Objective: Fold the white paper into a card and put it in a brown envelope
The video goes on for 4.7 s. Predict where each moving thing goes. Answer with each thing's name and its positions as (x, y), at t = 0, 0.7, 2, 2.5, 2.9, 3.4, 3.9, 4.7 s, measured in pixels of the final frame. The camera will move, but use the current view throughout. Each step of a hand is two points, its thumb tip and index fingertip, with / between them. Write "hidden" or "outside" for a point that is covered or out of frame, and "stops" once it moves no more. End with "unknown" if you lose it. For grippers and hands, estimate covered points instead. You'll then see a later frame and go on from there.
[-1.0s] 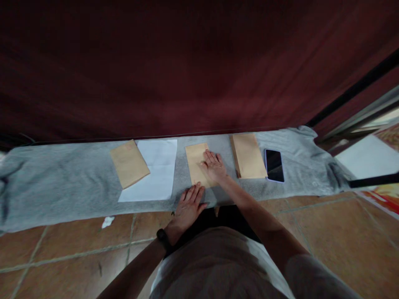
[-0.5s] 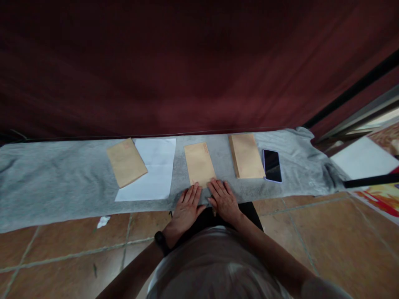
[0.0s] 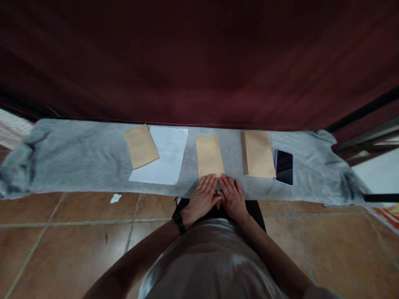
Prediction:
left hand: (219, 197)/(216, 180) (209, 201)/(206, 181) (223, 174)/(223, 163) (217, 173)/(221, 162) (216, 173)/(220, 162) (217, 173)/(219, 162) (221, 159)/(221, 150) (210, 186)/(214, 175)
right hand: (219, 192)/(219, 179) (224, 192)/(223, 179) (225, 175)/(224, 175) (217, 187)/(218, 173) (217, 186)/(218, 173) (217, 186)/(219, 173) (218, 186)/(219, 174) (224, 179)/(225, 170)

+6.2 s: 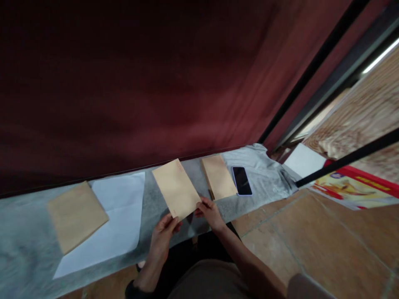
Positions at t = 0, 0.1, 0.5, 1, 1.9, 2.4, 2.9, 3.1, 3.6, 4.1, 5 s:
brown envelope: (176, 189) (188, 183) (218, 174) (218, 175) stops
brown envelope with red print: (76, 216) (76, 216) (76, 216) (76, 216) (74, 220) (73, 222) (88, 221) (94, 221) stops
white sheet of paper: (109, 223) (109, 223) (109, 223) (109, 223) (111, 221) (127, 217) (175, 200) stops
left hand: (182, 216)/(180, 212) (190, 210)/(187, 206) (218, 194)/(216, 190) (211, 193)/(209, 188) unknown
right hand: (197, 201)/(196, 202) (205, 196)/(203, 196) (235, 186)/(234, 184) (229, 192)/(228, 186) (141, 224)/(140, 221) (154, 210)/(155, 214) (195, 202)/(196, 202) (198, 202)/(198, 198) (171, 195)/(167, 186) (184, 184)/(186, 173) (190, 216)/(190, 200)

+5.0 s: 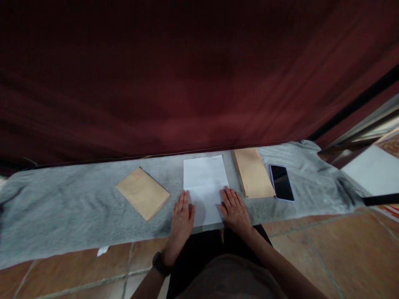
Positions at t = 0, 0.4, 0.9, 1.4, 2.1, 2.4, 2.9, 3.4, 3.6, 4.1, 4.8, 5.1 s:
white sheet of paper: (206, 189) (206, 189) (201, 154) (207, 194) (208, 204) (208, 204) (208, 204) (207, 204) (206, 196) (206, 185) stops
left hand: (193, 205)/(189, 193) (192, 177)/(187, 176) (185, 157)/(185, 152) (182, 205)/(190, 201) (230, 196)/(230, 184) (201, 182)/(198, 171) (193, 243)/(201, 220) (189, 230)/(197, 222) (189, 219)/(190, 215) (187, 190)/(187, 196) (188, 182)/(185, 185) (189, 182)/(186, 185)
right hand: (220, 206)/(221, 192) (224, 203)/(224, 188) (229, 158)/(228, 148) (230, 210)/(226, 201) (234, 224)/(219, 211) (233, 226)/(219, 215) (233, 218)/(219, 212) (234, 220)/(224, 218) (231, 212)/(225, 208) (226, 188)/(228, 187) (223, 177)/(228, 171) (207, 186)/(207, 175)

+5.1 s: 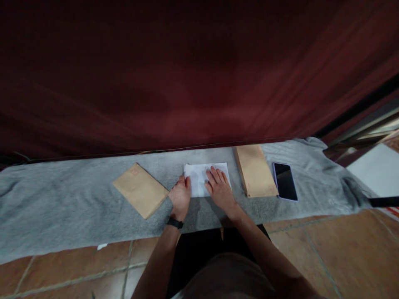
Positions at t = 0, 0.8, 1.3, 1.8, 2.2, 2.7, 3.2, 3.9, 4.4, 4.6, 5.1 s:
left hand: (188, 179)/(185, 183) (208, 184)/(204, 172) (206, 184)/(204, 172) (207, 184)/(204, 172) (208, 183)/(204, 172) (206, 183)/(201, 172) (206, 195)/(201, 182) (195, 206)/(185, 193) (196, 206)/(187, 192) (196, 205)/(188, 191) (214, 205)/(212, 191)
right hand: (207, 184)/(208, 173) (211, 182)/(209, 173) (211, 174)/(212, 164) (213, 177)/(214, 167) (214, 173)/(215, 164) (214, 188)/(213, 176) (214, 188)/(213, 176) (213, 188)/(214, 176) (220, 188)/(221, 176) (222, 189)/(224, 177) (217, 168)/(215, 162)

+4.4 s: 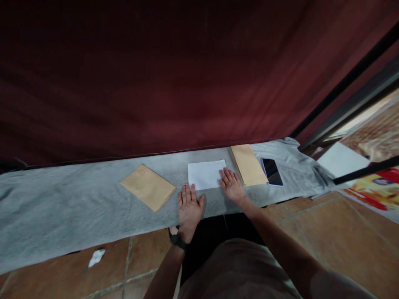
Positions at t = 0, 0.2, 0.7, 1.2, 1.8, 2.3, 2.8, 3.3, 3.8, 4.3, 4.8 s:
white sheet of paper: (208, 174) (208, 174) (208, 176) (211, 176) (214, 164) (207, 176) stops
left hand: (201, 197)/(192, 185) (201, 196)/(193, 184) (217, 195)/(213, 184) (210, 193)/(209, 182) (205, 177)/(208, 175) (200, 188)/(193, 184) (222, 199)/(212, 184) (221, 200)/(210, 186) (212, 188)/(209, 178) (201, 175)/(197, 167) (206, 189)/(202, 178)
right hand: (220, 181)/(220, 172) (222, 182)/(222, 172) (216, 165)/(213, 160) (221, 167)/(221, 168) (233, 152)/(223, 155) (211, 189)/(207, 181) (215, 190)/(209, 182) (224, 186)/(222, 175) (214, 189)/(209, 180) stops

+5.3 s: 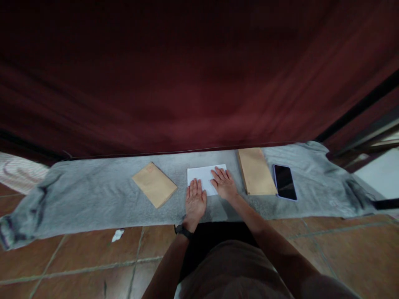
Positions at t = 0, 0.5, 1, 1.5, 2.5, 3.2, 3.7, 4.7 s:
white sheet of paper: (208, 180) (206, 181) (208, 165) (211, 194) (209, 184) stops
left hand: (204, 193)/(200, 181) (193, 185)/(189, 182) (189, 181)/(195, 175) (203, 219)/(210, 212) (195, 186)/(195, 189) (195, 178)/(192, 182) (196, 179)/(193, 182) (208, 190)/(200, 179)
right hand: (212, 181)/(212, 172) (218, 179)/(219, 169) (223, 166)/(226, 149) (231, 210)/(220, 204) (221, 183)/(222, 182) (219, 174)/(222, 171) (206, 194)/(205, 181) (221, 181)/(221, 171)

